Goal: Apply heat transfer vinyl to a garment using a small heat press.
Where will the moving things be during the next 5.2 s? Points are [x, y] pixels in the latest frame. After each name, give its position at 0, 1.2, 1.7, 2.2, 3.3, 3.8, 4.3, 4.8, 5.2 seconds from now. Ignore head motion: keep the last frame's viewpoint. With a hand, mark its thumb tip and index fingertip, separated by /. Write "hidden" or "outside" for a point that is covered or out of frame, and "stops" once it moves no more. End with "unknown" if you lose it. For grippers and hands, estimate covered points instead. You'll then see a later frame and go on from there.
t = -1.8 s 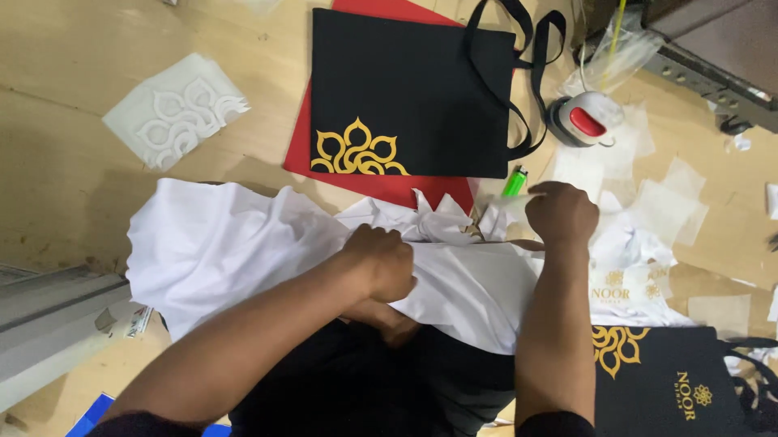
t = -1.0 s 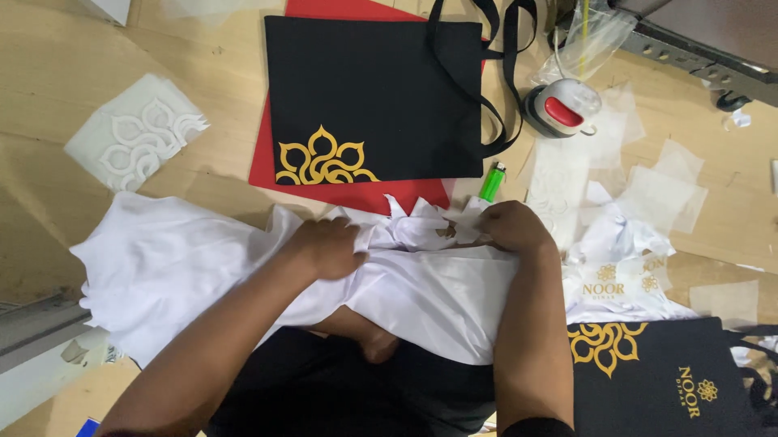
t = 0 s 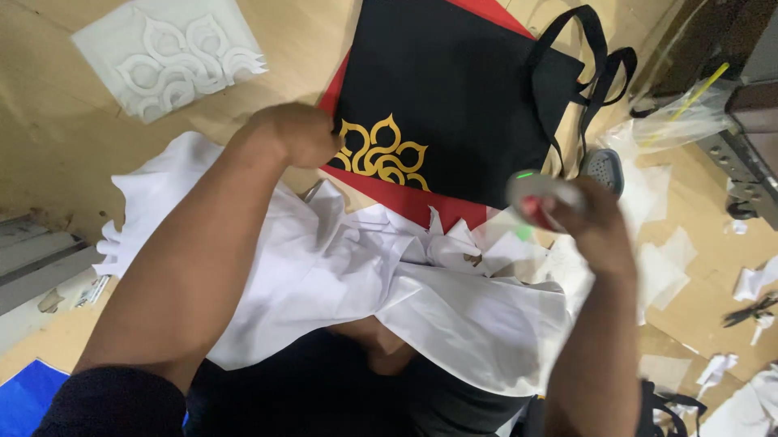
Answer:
white and red mini heat press: [547, 202] [416, 166] [417, 165] [418, 167] [419, 168] [418, 168] [418, 167] [474, 168] [419, 162]
left hand: [336, 147]/[316, 148] [352, 156]/[351, 151] [359, 217]/[361, 221] [347, 184]/[350, 189] [351, 181]/[352, 178] [347, 181]/[351, 180] [348, 182]/[350, 185] [347, 181]/[353, 185] [332, 215]/[331, 218]
right hand: [546, 200]/[555, 192] [418, 151]/[421, 161] [419, 147]/[423, 158] [421, 149]/[427, 159] [420, 150]/[425, 158] [419, 150]/[424, 159] [419, 148]/[423, 157] [484, 139]/[478, 158] [429, 134]/[427, 145]

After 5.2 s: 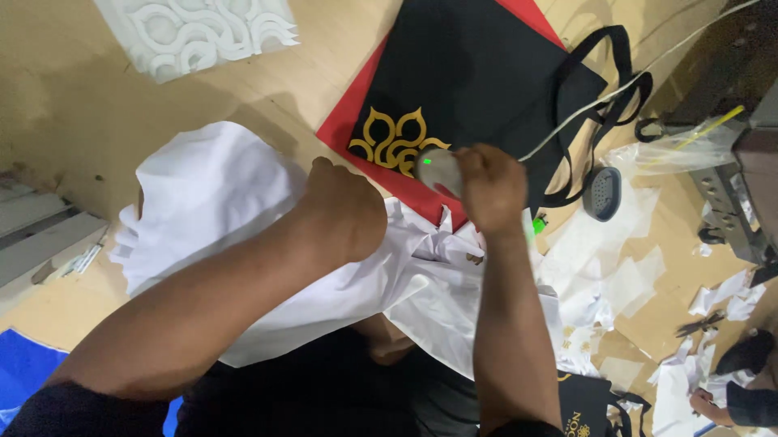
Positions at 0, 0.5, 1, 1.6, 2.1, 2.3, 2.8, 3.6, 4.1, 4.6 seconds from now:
white and red mini heat press: [446, 172] [378, 143] [373, 143] [375, 136] [408, 155] [430, 151] [405, 120] [386, 107] [387, 107] [392, 112]
left hand: [358, 225]/[352, 224] [303, 142]/[304, 144] [325, 135]/[326, 138] [332, 150]/[331, 152] [331, 147]/[336, 145] [330, 149]/[336, 148] [331, 153]/[335, 152] [351, 192]/[352, 180] [347, 171]/[347, 156] [342, 180]/[346, 150]
right hand: [467, 150]/[459, 156] [387, 119]/[388, 136] [383, 123]/[384, 140] [386, 114]/[387, 131] [413, 144]/[422, 132] [444, 134]/[449, 134] [425, 88]/[423, 106] [395, 78]/[398, 100] [395, 81]/[397, 98] [400, 80]/[405, 94]

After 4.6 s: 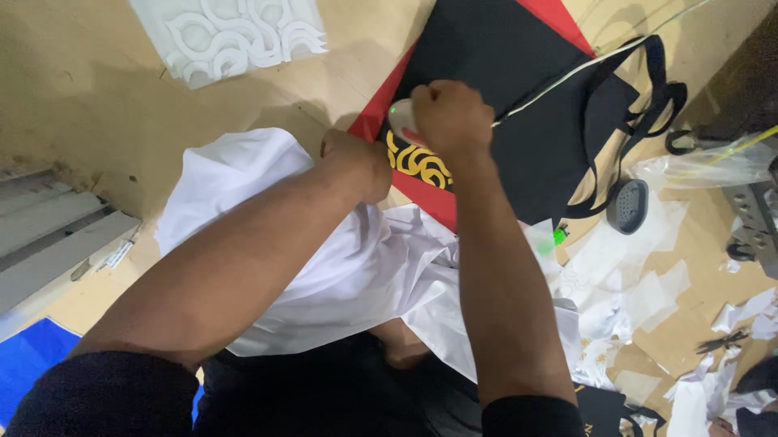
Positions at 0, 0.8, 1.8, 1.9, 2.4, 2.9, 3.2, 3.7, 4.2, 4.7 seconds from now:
white and red mini heat press: [415, 121] [448, 133] [484, 162] [475, 161] [471, 155] [482, 166] [467, 188] [465, 188] [450, 178] [435, 160]
left hand: [362, 187]/[367, 156] [374, 174]/[379, 140] [373, 167]/[374, 147] [375, 162]/[374, 146] [380, 166]/[383, 151] [373, 166]/[375, 151] [371, 164]/[370, 152] [374, 168]/[372, 151] [363, 175]/[369, 155] [386, 171]/[380, 154]
right hand: [425, 89]/[429, 103] [464, 109]/[461, 128] [492, 148]/[505, 150] [498, 138]/[488, 154] [491, 138]/[479, 157] [493, 156]/[505, 163] [484, 172]/[477, 181] [483, 174]/[473, 180] [473, 161]/[466, 162] [451, 144]/[445, 152]

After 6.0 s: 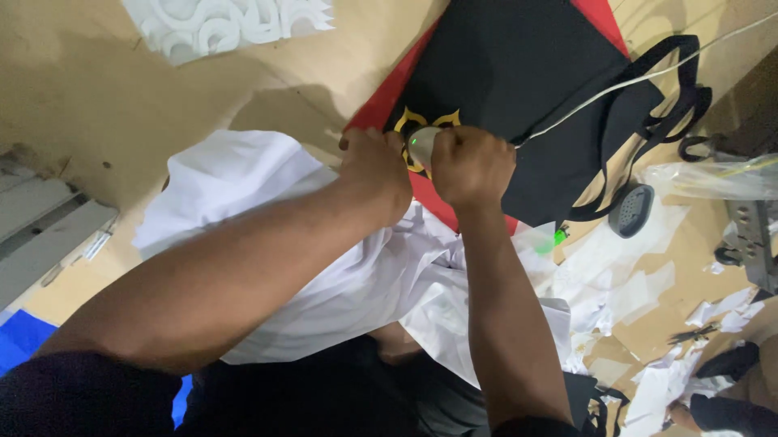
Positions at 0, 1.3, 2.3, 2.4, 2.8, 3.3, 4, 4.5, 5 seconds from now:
white and red mini heat press: [433, 148] [458, 115] [481, 170] [481, 170] [469, 173] [414, 175] [439, 169] [395, 146] [398, 153]
left hand: [387, 189]/[381, 167] [396, 180]/[391, 166] [395, 179]/[403, 141] [397, 173]/[411, 131] [364, 172]/[358, 159] [365, 155]/[366, 148] [355, 189]/[357, 175] [363, 113]/[357, 98] [368, 116]/[360, 101]
right hand: [450, 130]/[450, 148] [481, 96]/[475, 123] [509, 153]/[500, 163] [507, 153]/[500, 167] [498, 159]/[486, 165] [426, 158]/[423, 173] [469, 151]/[451, 171] [393, 121]/[400, 151] [408, 127]/[414, 146]

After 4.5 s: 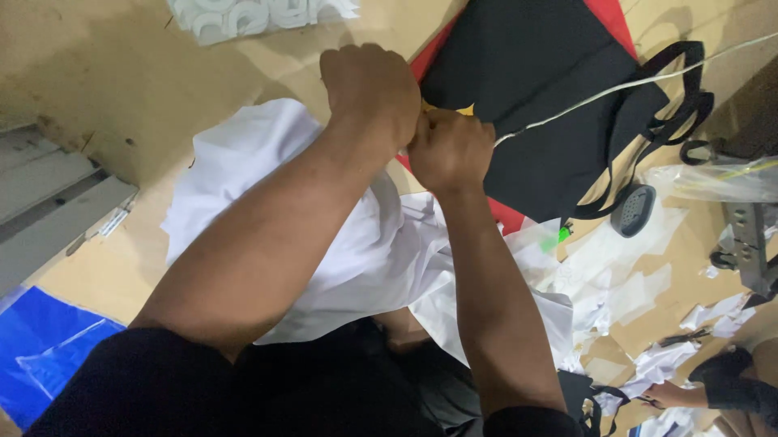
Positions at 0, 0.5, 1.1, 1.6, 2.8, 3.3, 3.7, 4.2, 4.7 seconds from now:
white and red mini heat press: [419, 137] [422, 145] [450, 121] [442, 112] [476, 162] [474, 161] [474, 159] [473, 158] [507, 197]
left hand: [390, 104]/[384, 88] [394, 107]/[386, 92] [393, 97]/[391, 95] [403, 176]/[409, 150] [402, 156]/[446, 103] [405, 159]/[429, 100] [402, 165]/[420, 105] [404, 184]/[425, 147] [396, 194]/[416, 157]
right hand: [420, 112]/[424, 142] [433, 119]/[437, 138] [466, 94]/[469, 118] [457, 85]/[455, 108] [493, 144]/[481, 155] [490, 144]/[479, 160] [489, 144]/[481, 151] [489, 142]/[480, 150] [532, 185]/[518, 187]

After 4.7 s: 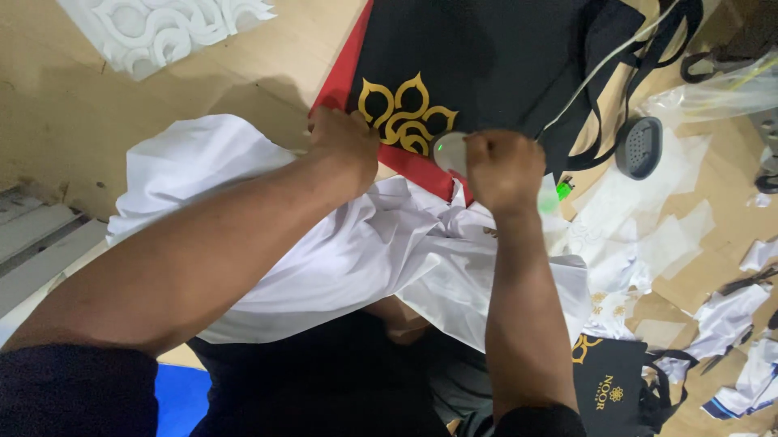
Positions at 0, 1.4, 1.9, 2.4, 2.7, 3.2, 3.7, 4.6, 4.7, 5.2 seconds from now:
white and red mini heat press: [459, 154] [451, 152] [514, 143] [404, 133] [406, 127] [385, 120] [379, 122] [365, 121] [359, 126] [361, 127]
left hand: [349, 175]/[366, 135] [339, 116]/[330, 109] [339, 115]/[326, 109] [344, 109]/[335, 105] [342, 113]/[331, 107] [338, 96]/[331, 84] [341, 88]/[339, 77] [334, 65]/[336, 59] [329, 56]/[332, 52] [345, 31]/[344, 32]
right hand: [480, 135]/[471, 141] [472, 129]/[465, 143] [542, 132]/[544, 121] [420, 111]/[422, 128] [423, 105]/[418, 112] [398, 89]/[406, 117] [386, 93]/[392, 115] [372, 87]/[381, 107] [358, 87]/[376, 113] [369, 110]/[380, 119]

